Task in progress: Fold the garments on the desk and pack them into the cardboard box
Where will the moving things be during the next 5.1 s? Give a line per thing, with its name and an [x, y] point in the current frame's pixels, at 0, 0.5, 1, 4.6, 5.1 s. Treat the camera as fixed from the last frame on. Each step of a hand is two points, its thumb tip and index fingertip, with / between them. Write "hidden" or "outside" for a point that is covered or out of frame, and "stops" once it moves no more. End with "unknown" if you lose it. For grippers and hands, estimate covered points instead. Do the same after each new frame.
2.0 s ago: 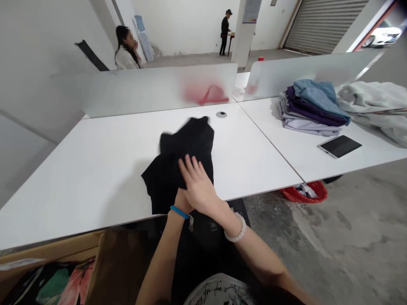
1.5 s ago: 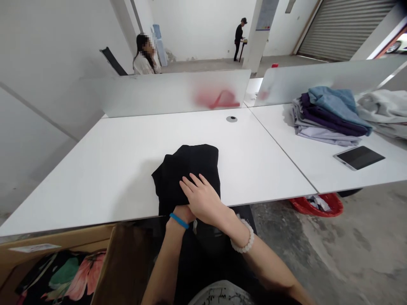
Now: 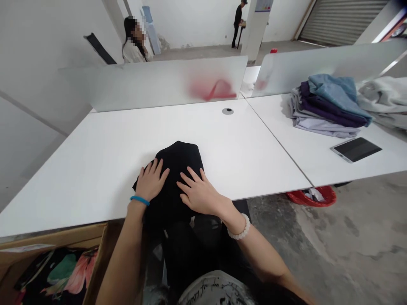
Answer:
black garment: [173, 180] [170, 189] [172, 198] hidden hidden
lavender striped shirt: [323, 126] [323, 126] [323, 126] [315, 121] [313, 28]
left hand: [168, 169]/[162, 159] [132, 208]/[122, 201] [127, 220]/[148, 220] unknown
right hand: [180, 195]/[176, 183] [220, 209]/[217, 191] [205, 228]/[205, 205] [320, 109]/[316, 114] outside

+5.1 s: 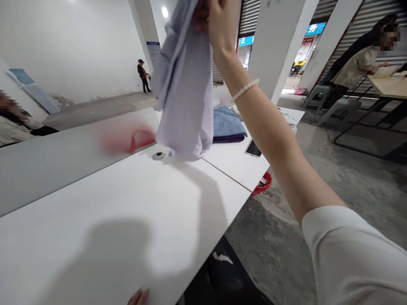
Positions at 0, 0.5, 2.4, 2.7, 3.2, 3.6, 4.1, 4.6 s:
lavender striped shirt: [186, 89] [174, 245] outside outside hidden hidden [98, 269] [148, 258]
right hand: outside [186, 212]/[177, 202] [180, 282]/[165, 270] [166, 295]/[140, 303] outside unknown

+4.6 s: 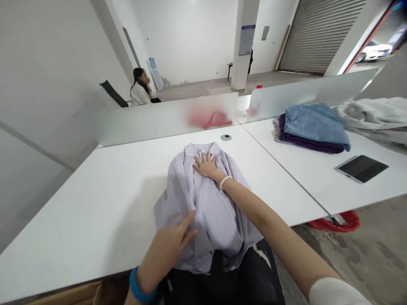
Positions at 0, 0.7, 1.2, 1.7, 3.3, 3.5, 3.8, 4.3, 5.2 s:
lavender striped shirt: [205, 203] [203, 203] [206, 206] [209, 204] [198, 202] [197, 200] [204, 195] [202, 197] [201, 197]
left hand: [192, 230]/[193, 214] [214, 245]/[203, 236] [157, 218]/[157, 237] [134, 244]/[129, 241] [198, 246]/[193, 225] [206, 253]/[195, 227] [204, 252]/[208, 237] [208, 241]/[213, 229] [197, 241]/[205, 233]

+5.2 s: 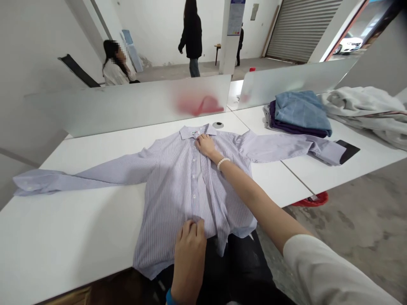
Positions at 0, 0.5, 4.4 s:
left hand: [195, 232]/[202, 223] [209, 229]/[216, 231] [208, 259]/[209, 253]
right hand: [197, 141]/[197, 140] [198, 138]/[197, 138] [195, 136]/[191, 131]

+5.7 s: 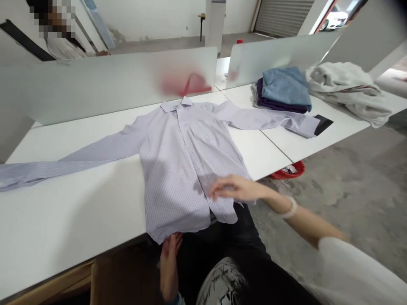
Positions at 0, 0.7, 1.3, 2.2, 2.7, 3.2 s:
left hand: [172, 233]/[176, 231] [158, 243]/[157, 232] [156, 243]/[155, 241] [156, 242]/[158, 242] [152, 238]/[155, 240] [177, 210]/[177, 204]
right hand: [217, 195]/[208, 198] [224, 213]/[218, 205] [218, 215]/[212, 206] [214, 208]/[211, 201] [227, 210]/[223, 204] [265, 191]/[257, 183]

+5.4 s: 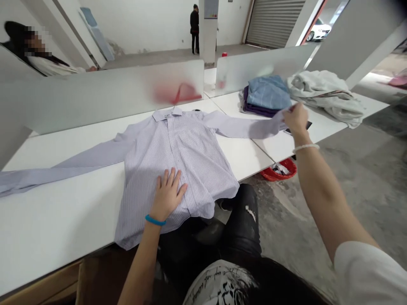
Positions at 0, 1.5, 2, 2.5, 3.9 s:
left hand: [185, 185]/[179, 171] [67, 163]/[79, 161] [71, 160]/[86, 153] [99, 111]/[88, 109] [149, 147]/[146, 140]

